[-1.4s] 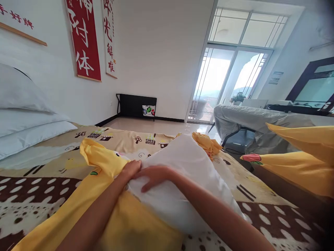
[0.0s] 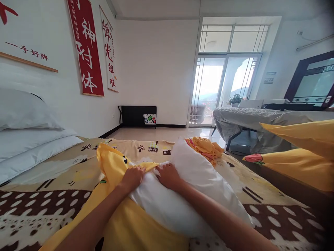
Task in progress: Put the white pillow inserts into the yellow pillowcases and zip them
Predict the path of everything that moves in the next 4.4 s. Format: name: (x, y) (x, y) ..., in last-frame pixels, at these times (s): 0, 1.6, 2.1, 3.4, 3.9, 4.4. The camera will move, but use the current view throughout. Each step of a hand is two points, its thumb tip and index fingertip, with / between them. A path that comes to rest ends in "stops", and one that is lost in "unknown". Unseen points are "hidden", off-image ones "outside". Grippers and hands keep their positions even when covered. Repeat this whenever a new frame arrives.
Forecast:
white pillow insert: (188, 188) (181, 191) (178, 202) hidden (181, 210) (178, 213)
yellow pillowcase: (115, 206) (114, 209) (103, 207) (104, 181) (110, 203) (106, 218)
left hand: (140, 171)/(143, 172) (157, 188)/(154, 184) (150, 190)/(151, 183) (167, 173)/(165, 165) (144, 159)/(146, 159) (130, 182)/(133, 181)
right hand: (158, 176)/(157, 169) (170, 243)/(168, 241) (158, 169)/(156, 162) unknown

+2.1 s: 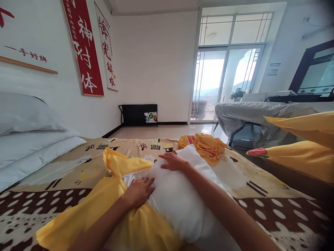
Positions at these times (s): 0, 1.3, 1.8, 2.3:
white pillow insert: (183, 199) hidden (185, 206) (183, 209)
yellow pillowcase: (110, 206) (109, 180) (116, 202) (113, 216)
left hand: (154, 188)/(155, 181) (171, 171)/(168, 163) (147, 157)/(149, 157) (134, 181)/(137, 180)

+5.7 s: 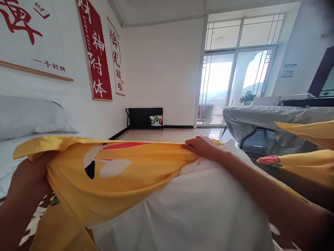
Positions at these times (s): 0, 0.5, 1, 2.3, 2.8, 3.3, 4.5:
white pillow insert: (198, 209) (181, 203) (195, 196) (174, 204) (172, 182) (145, 165) (166, 195)
yellow pillowcase: (99, 185) (110, 199) (118, 211) (105, 225) (104, 226) (169, 121) (170, 160)
right hand: (181, 146)/(190, 152) (161, 175)/(156, 166) (149, 206)/(149, 184) unknown

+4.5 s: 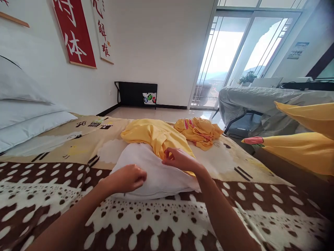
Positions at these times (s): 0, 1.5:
left hand: (140, 180)/(143, 184) (126, 147)/(125, 151)
right hand: (162, 161)/(164, 159) (169, 153)/(168, 152)

